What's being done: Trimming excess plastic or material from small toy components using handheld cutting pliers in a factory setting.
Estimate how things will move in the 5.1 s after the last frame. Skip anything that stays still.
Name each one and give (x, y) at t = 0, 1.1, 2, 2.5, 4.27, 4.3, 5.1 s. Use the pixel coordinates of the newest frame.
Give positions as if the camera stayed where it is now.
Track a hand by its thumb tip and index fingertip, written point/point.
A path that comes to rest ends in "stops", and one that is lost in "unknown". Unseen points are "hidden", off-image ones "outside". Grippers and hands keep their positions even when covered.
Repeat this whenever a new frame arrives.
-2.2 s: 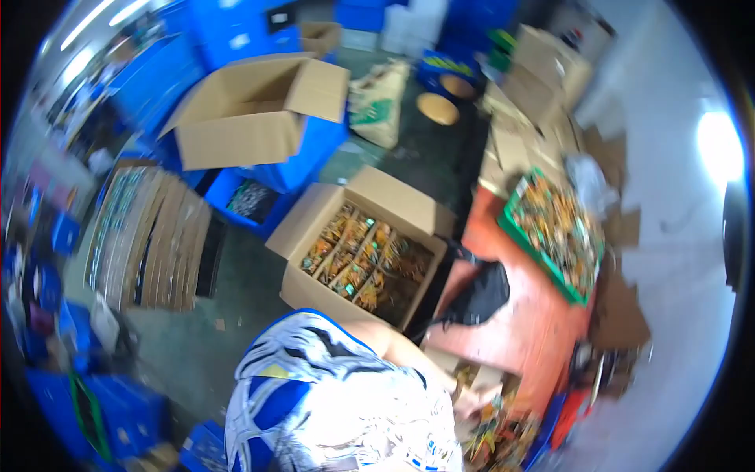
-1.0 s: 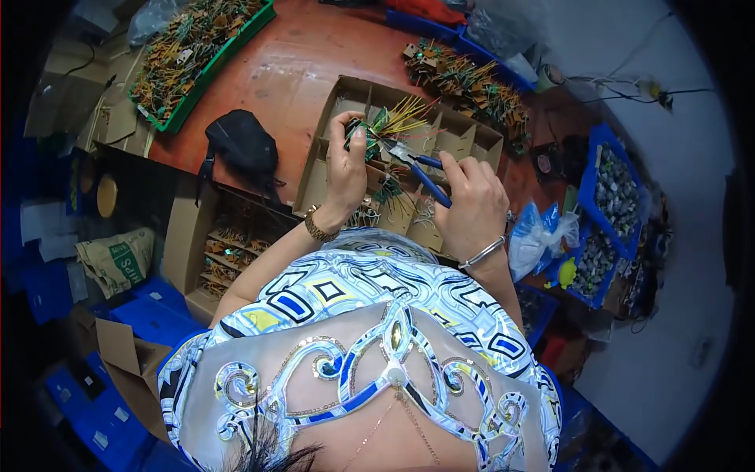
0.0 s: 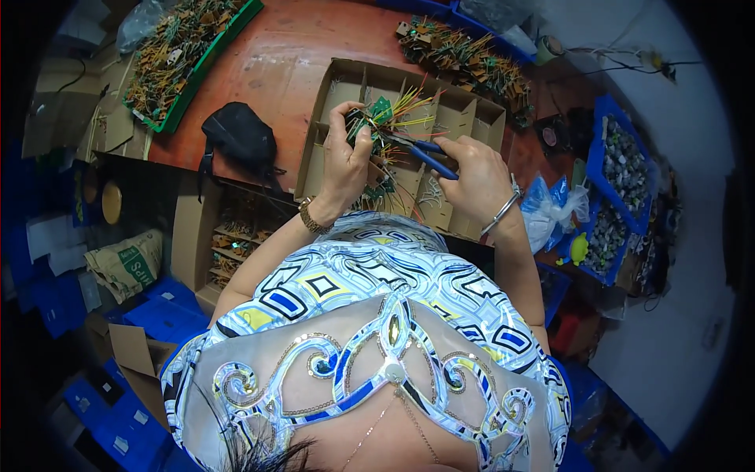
blue-handled cutting pliers: (421, 151) (501, 156) (456, 148) (458, 153) (443, 128) (440, 127) (449, 186)
bundle of wired circuit boards: (380, 123) (379, 132) (445, 114) (454, 115) (428, 110) (427, 109) (374, 37)
left hand: (368, 128)/(365, 107) (361, 111)/(376, 114) (410, 113)/(414, 97) (404, 109)/(405, 89) (397, 109)/(419, 106) (396, 109)/(420, 106) (362, 36)/(357, 37)
right hand: (446, 172)/(443, 143) (445, 160)/(467, 149) (428, 141)/(436, 144) (422, 144)/(422, 137) (431, 141)/(438, 135) (430, 137)/(436, 131) (429, 193)/(439, 187)

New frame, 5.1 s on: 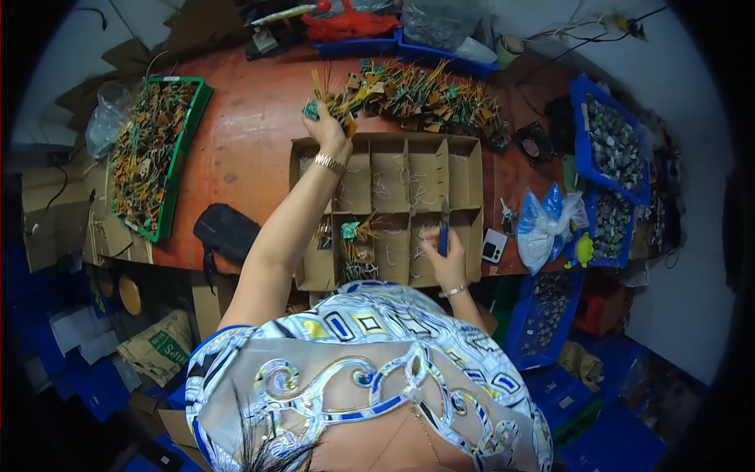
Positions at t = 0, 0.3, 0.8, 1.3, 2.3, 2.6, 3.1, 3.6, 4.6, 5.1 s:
blue-handled cutting pliers: (444, 231) (474, 263) (471, 253) (398, 206) (432, 202) (446, 193) (433, 204) (420, 234) (435, 218) (443, 196)
bundle of wired circuit boards: (333, 109) (379, 80) (350, 85) (364, 92) stops
bundle of wired circuit boards: (356, 230) (356, 230) (356, 230) (362, 224) (375, 223) (373, 210) (375, 206) (371, 202) (394, 225) (392, 232)
left hand: (324, 101)/(320, 102) (366, 79)/(359, 81) (331, 80)/(323, 83) (329, 244)/(318, 227) (347, 210)/(380, 206) (347, 206)/(366, 193) (382, 219)/(368, 181) (368, 211)/(364, 184) (371, 202)/(393, 198) (382, 216)/(395, 207)
right hand: (426, 243)/(434, 234) (453, 267)/(461, 263) (452, 261)/(459, 253) (383, 226)/(397, 216) (410, 197)/(420, 194) (420, 197)/(430, 189) (394, 227)/(410, 214) (433, 248)/(433, 220) (421, 245)/(434, 217) (421, 216)/(431, 198)

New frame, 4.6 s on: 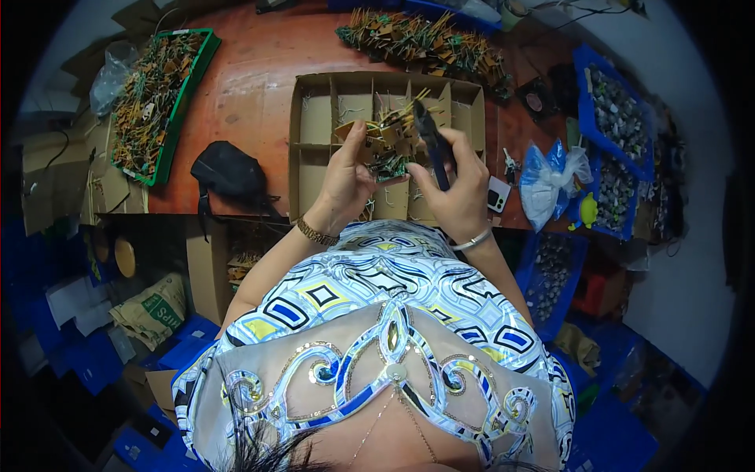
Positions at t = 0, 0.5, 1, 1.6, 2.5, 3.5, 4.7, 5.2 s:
blue-handled cutting pliers: (431, 139) (439, 118) (446, 127) (426, 154) (428, 159) (461, 121) (403, 144) (425, 138)
bundle of wired circuit boards: (387, 147) (386, 155) (385, 147) (382, 139) (382, 140) (393, 133) (375, 145) (371, 145)
left hand: (363, 123)/(387, 124) (373, 136)/(389, 134) (366, 132)/(386, 137) (373, 130)/(387, 135) (376, 139)/(388, 141) (378, 151)/(367, 109) (361, 135)/(375, 133) (349, 131)/(374, 129)
right hand: (415, 169)/(429, 137) (415, 138)/(426, 120) (434, 151)/(444, 118) (445, 175)/(451, 142) (452, 177)/(448, 156) (417, 139)/(430, 128) (398, 144)/(407, 132) (396, 166)/(410, 151)

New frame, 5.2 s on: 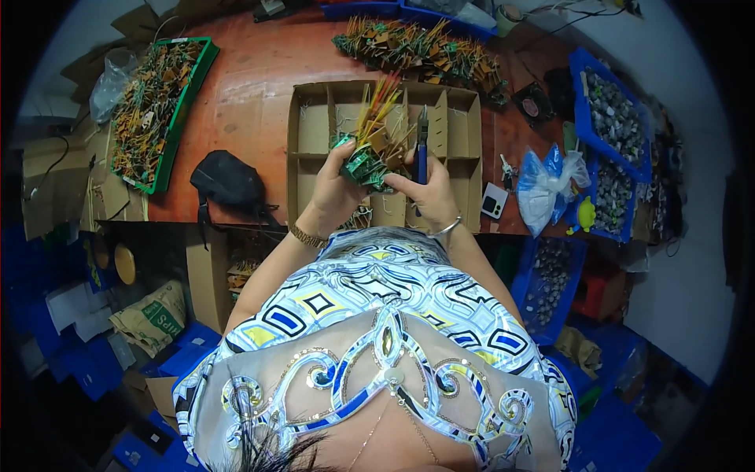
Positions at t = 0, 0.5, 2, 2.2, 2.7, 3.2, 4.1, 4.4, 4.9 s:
blue-handled cutting pliers: (422, 147) (430, 132) (404, 176) (409, 178) (451, 140) (371, 224) (451, 153) (443, 196) (453, 203)
bundle of wired circuit boards: (369, 156) (382, 152) (382, 158) (384, 158) (398, 159) (387, 151) (342, 114) (347, 32) (355, 26)
left hand: (348, 141)/(372, 139) (382, 158)/(365, 129) (330, 157)/(362, 150) (330, 159)/(357, 152) (351, 167)/(371, 137) (343, 134)/(368, 124) (335, 110)/(350, 111) (337, 40)/(338, 48) (369, 37)/(348, 36)
right hand: (394, 175)/(408, 161) (402, 150)/(410, 146) (441, 199)/(432, 156) (446, 195)/(439, 164) (418, 166)/(421, 152) (377, 193)/(386, 189) (421, 159)/(433, 154) (436, 207)/(446, 192) (441, 216)/(449, 206)

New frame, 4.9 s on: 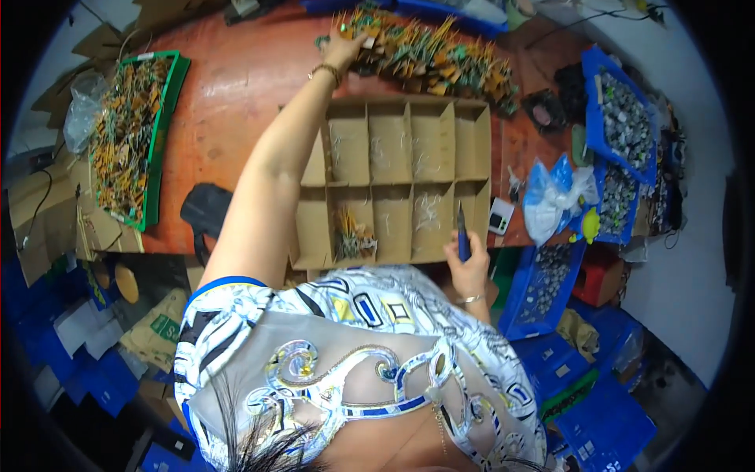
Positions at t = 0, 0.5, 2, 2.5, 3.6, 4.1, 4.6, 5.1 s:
blue-handled cutting pliers: (462, 234) (449, 232) (421, 217) (431, 240) (435, 242) (428, 263) (463, 267) (426, 225)
bundle of wired circuit boards: (356, 32) (361, 73) stops
bundle of wired circuit boards: (354, 238) (358, 233) (397, 199) (374, 195) (374, 193) (390, 211) (389, 220) (393, 221)
left hand: (369, 35)/(344, 32) (366, 250)/(359, 219) (367, 195)/(374, 185) (359, 196)/(370, 182) (387, 236)/(370, 179) (349, 173)/(390, 171) (366, 175)/(397, 170) (373, 194)/(390, 185)
right hand: (450, 247)/(459, 236) (440, 249)/(447, 234) (408, 235)/(423, 207) (452, 255)/(453, 228) (462, 260)/(460, 225) (414, 251)/(418, 245) (439, 258)/(442, 254) (406, 243)/(421, 218)

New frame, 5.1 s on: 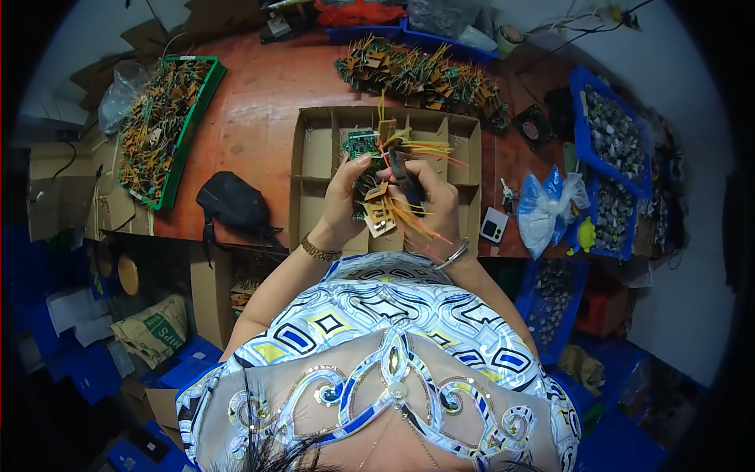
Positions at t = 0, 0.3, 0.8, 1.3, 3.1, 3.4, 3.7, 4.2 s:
blue-handled cutting pliers: (403, 177) (460, 174) (437, 186) (410, 188) (420, 201) (421, 197) (421, 200) (434, 188)
bundle of wired circuit boards: (377, 179) (377, 172) (364, 172) (371, 175) (372, 201) (376, 193) (376, 195) (371, 197)
left hand: (361, 158)/(377, 155) (351, 149)/(379, 154) (351, 161)/(357, 151) (366, 179)/(360, 146) (363, 188)/(384, 166) (365, 190)/(379, 161) (367, 189)/(381, 163) (358, 182)/(380, 181)
right hand: (388, 195)/(399, 170) (413, 185)/(430, 174) (446, 206)/(449, 169) (439, 208)/(433, 167) (435, 229)/(432, 222) (432, 217)/(425, 196) (429, 221)/(423, 202) (428, 223)/(417, 206)

